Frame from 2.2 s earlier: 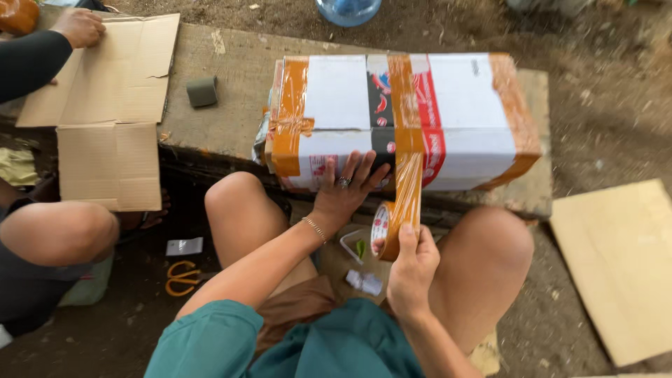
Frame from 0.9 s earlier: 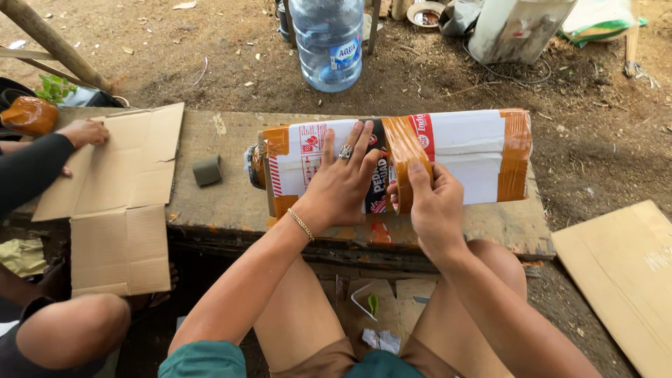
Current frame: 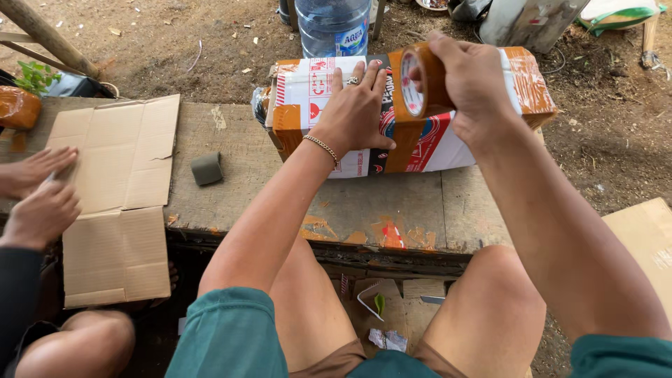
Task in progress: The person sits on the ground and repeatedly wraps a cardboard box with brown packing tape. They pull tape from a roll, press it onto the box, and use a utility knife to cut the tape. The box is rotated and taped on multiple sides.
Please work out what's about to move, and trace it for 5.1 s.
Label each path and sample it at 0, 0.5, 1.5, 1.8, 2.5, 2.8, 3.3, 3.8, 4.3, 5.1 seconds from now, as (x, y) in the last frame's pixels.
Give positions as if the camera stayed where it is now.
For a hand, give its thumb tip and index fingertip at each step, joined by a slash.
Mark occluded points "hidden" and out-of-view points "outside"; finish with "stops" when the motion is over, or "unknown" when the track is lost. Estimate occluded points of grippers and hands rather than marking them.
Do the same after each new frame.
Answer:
white printed cardboard box: (404, 110) (403, 112) (411, 111) (404, 94) (390, 74) (395, 94) (412, 153) (418, 179) stops
brown packing tape roll: (424, 80) (414, 173) (410, 185) (407, 156) (398, 33) (401, 56) (411, 119) (426, 144) (425, 283) (410, 286)
left hand: (391, 152)/(378, 68) (392, 152)/(378, 71) (382, 149)/(413, 94) (377, 119)/(406, 57) (373, 14)/(365, 26) (381, 41)/(367, 50) (391, 92)/(381, 101) (404, 189)/(393, 143) (393, 251)/(392, 183) (392, 251)/(395, 185)
right hand: (435, 36)/(420, 59) (426, 142)/(410, 156) (416, 171)/(406, 175) (416, 133)/(405, 144) (401, 5)/(394, 18) (406, 29)/(398, 43) (421, 90)/(411, 104) (425, 138)/(418, 145) (438, 255)/(417, 262) (415, 275)/(403, 278)

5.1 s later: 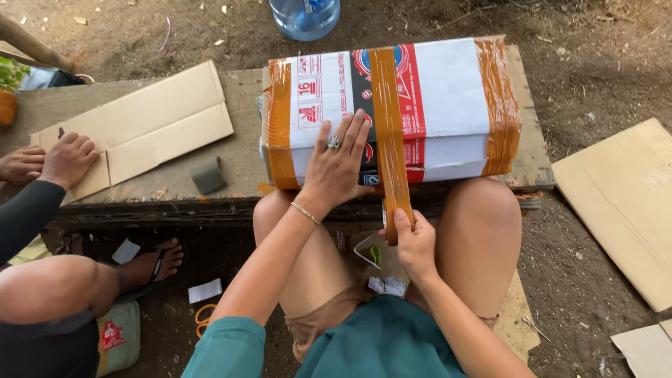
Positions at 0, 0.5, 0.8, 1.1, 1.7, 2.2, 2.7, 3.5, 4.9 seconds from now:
brown packing tape roll: (396, 223) (396, 224) (396, 221) (394, 218) (386, 220) (390, 229) (395, 227) (395, 226) (389, 250)
utility knife with flag-patterned handle: (434, 246) (434, 246) (434, 246) (434, 246) (434, 246) (434, 246) (434, 246) (439, 234) (510, 222)
left hand: (374, 191)/(367, 122) (430, 124)/(393, 76) (431, 53)/(390, 39) (432, 62)/(396, 45) (448, 160)/(412, 104) (393, 214)/(364, 195) (397, 212)/(394, 202) (395, 208)/(396, 204) (399, 231)/(403, 236)
right hand: (398, 211)/(389, 217) (399, 212)/(390, 219) (399, 210)/(388, 215) (397, 212)/(387, 218) (387, 210)/(382, 215) (399, 233)/(391, 227) (431, 229)/(423, 227) (451, 244)/(450, 231) (524, 226)/(548, 225)

